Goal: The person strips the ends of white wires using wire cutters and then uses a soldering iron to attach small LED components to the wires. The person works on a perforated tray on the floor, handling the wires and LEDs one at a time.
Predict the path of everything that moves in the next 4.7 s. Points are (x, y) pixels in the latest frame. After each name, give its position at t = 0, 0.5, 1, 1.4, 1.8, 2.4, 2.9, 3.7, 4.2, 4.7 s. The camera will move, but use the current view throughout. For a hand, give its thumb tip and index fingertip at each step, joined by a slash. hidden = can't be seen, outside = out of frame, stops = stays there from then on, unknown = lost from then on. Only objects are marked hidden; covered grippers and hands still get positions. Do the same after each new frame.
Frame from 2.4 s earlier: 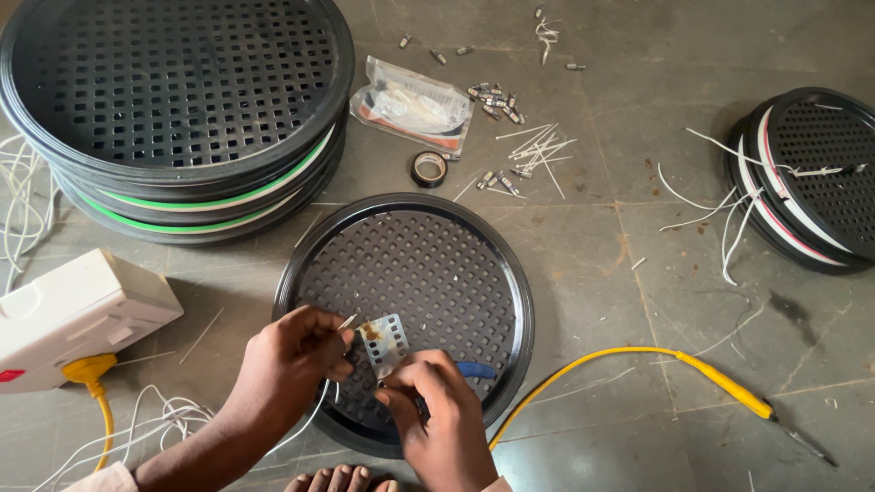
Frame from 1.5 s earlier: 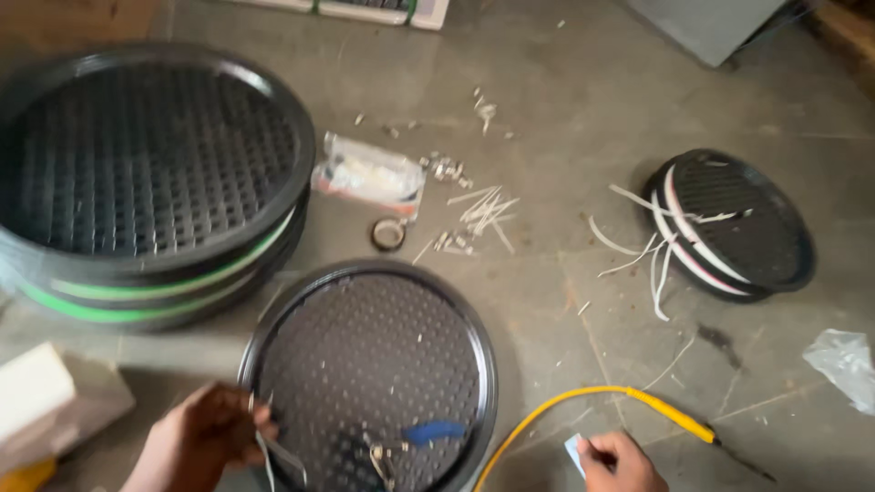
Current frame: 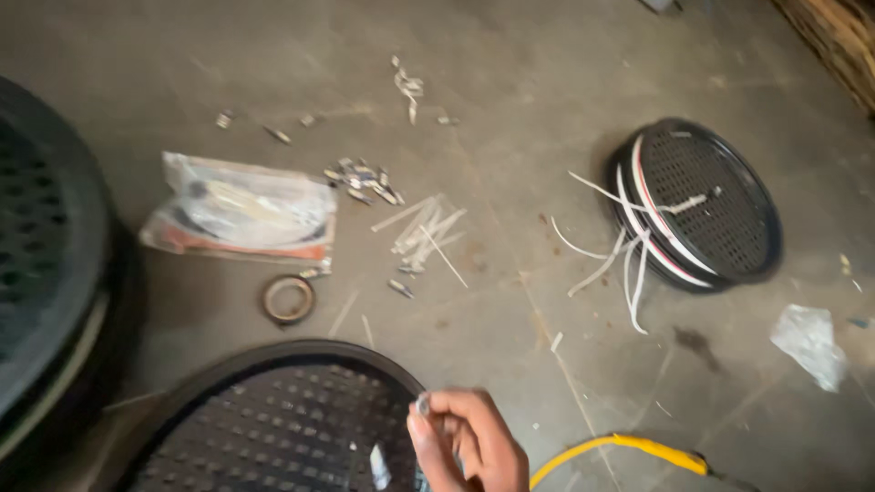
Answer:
small LED bulb: (422, 405) outside (453, 485) (406, 476) outside hidden hidden hidden hidden outside
right hand: (415, 411)/(421, 396) outside/(509, 464) (572, 491)/(576, 466) outside/(440, 472) outside outside outside outside outside (595, 459)/(592, 448)

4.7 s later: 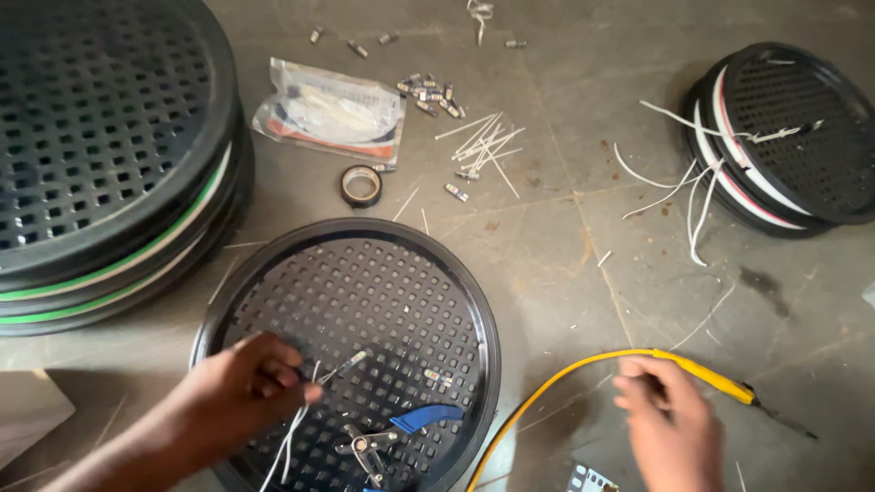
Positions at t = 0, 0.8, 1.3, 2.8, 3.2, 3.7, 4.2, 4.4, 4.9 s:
yellow soldering iron: (718, 380) (741, 393) outside (748, 392) (751, 393) (748, 395) (685, 382) (720, 408) (594, 377)
white two-core wire: (301, 410) (340, 373) (340, 373) (340, 373) (340, 373) (340, 373) (340, 373) (331, 372) (271, 400)
left hand: (313, 390)/(290, 367) (264, 296)/(248, 275) (480, 316)/(474, 311) (737, 406)/(761, 398) (731, 405)/(757, 397) (740, 405)/(746, 391) (657, 373)/(680, 367) (482, 341)/(486, 340) (328, 385)/(329, 385)
right hand: (627, 372)/(625, 364) (671, 387)/(696, 354) outside (802, 405)/(776, 397) (802, 402)/(773, 396) (798, 410)/(770, 400) (718, 392)/(696, 380) (763, 411)/(723, 397) (651, 368)/(610, 366)

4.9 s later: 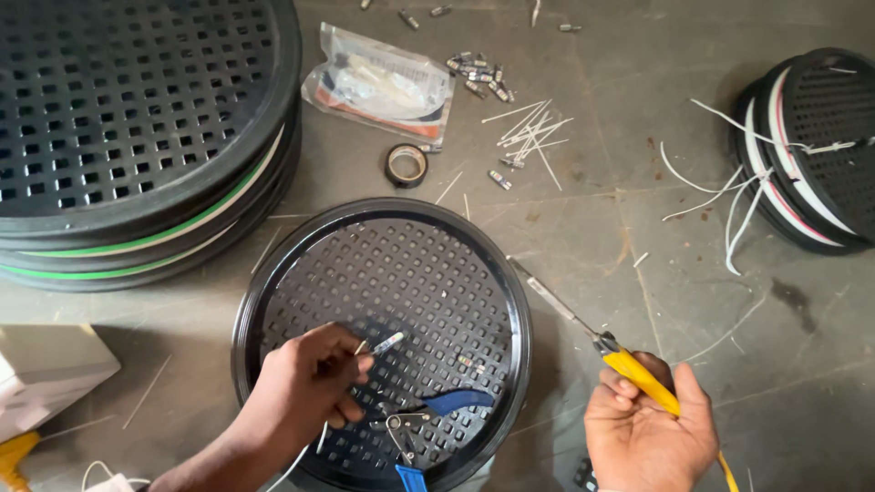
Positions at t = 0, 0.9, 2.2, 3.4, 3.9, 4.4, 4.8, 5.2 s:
yellow soldering iron: (634, 374) (598, 401) (605, 430) (644, 434) (649, 431) (672, 433) stops
white two-core wire: (342, 376) (348, 372) (358, 374) (359, 381) (363, 387) (374, 384) (370, 386) (355, 387)
small LED bulb: (387, 343) (388, 363) (396, 365) (387, 355) (386, 354) (396, 366) hidden hidden
left hand: (369, 360)/(367, 359) (373, 355)/(360, 366) (365, 361)/(359, 361) (371, 385)/(372, 383) (377, 389)/(373, 383) (379, 387)/(387, 381) (370, 391)/(395, 364) (373, 388)/(370, 385)
right hand: (692, 370)/(651, 365) (670, 399)/(611, 390) (657, 438)/(633, 424) (707, 456)/(671, 436) (634, 437)/(709, 438) (658, 430)/(734, 445) (674, 447)/(740, 452) (700, 445)/(720, 436)

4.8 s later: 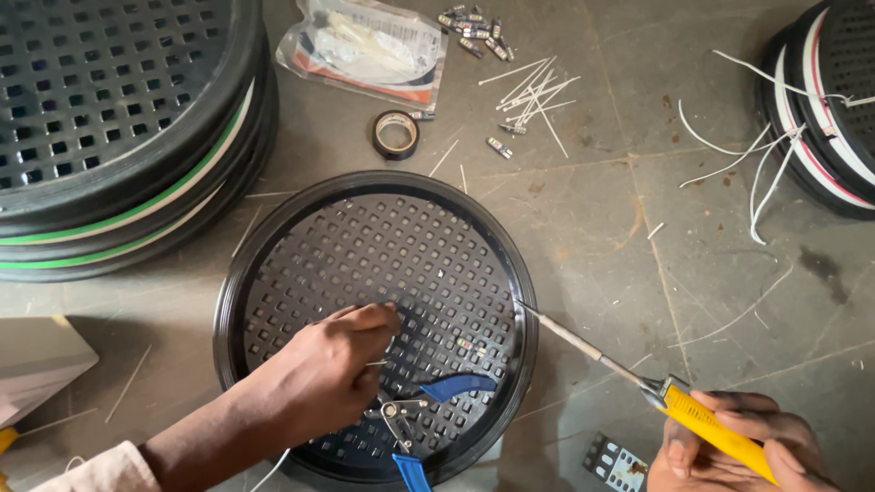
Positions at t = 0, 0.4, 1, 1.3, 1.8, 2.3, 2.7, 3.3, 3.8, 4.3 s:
yellow soldering iron: (700, 420) (698, 416) (696, 415) (695, 407) (661, 421) (606, 426) (586, 424) (582, 421) (565, 420) (534, 415)
left hand: (363, 375)/(390, 345) (366, 371)/(362, 369) (390, 375)/(378, 368) (384, 380)/(373, 371) (381, 374)/(366, 371) (377, 373)/(364, 367) (379, 370)/(367, 366) (382, 371)/(371, 364) stops
right hand: (698, 429)/(776, 437) (729, 428)/(752, 419) (781, 438)/(731, 428) (781, 438)/(729, 431) (727, 441)/(688, 420) (669, 435)/(635, 420) (650, 436)/(613, 426) (651, 442)/(612, 421) (628, 441)/(594, 422) (586, 422)/(554, 414)

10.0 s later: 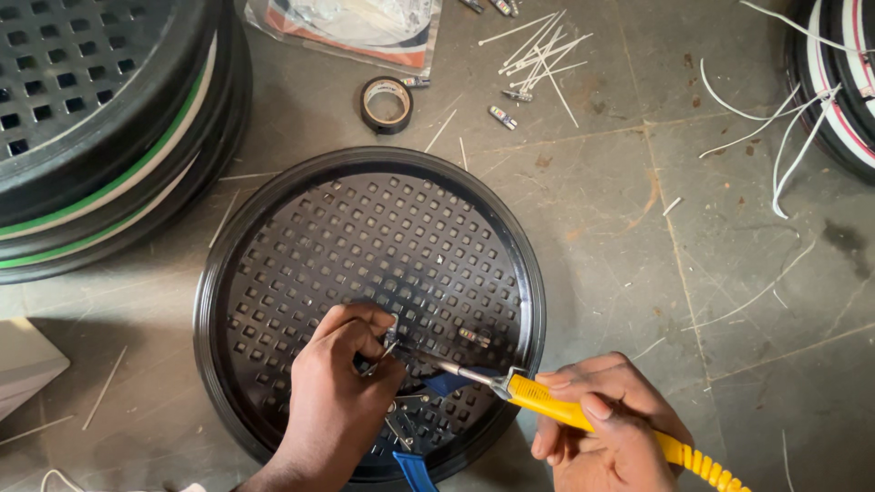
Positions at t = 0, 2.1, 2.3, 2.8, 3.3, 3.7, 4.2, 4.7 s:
yellow soldering iron: (547, 402) (841, 353) (831, 355) (836, 352) (831, 359) (842, 362) (807, 370) (731, 452)
white two-core wire: (379, 359) hidden hidden hidden hidden (367, 344) (364, 347) (372, 350)
left hand: (386, 363)/(372, 363) (366, 324)/(358, 324) (366, 324)/(359, 323) (369, 328)/(366, 324) (368, 323)/(369, 316) (357, 329)/(364, 319) (350, 337)/(348, 333) (382, 367)/(372, 360)
right hand: (601, 408)/(567, 399) (872, 366)/outside outside/(873, 369) outside/(873, 370) outside/(870, 373) outside (845, 384)/(823, 372) (791, 429)/(755, 427)

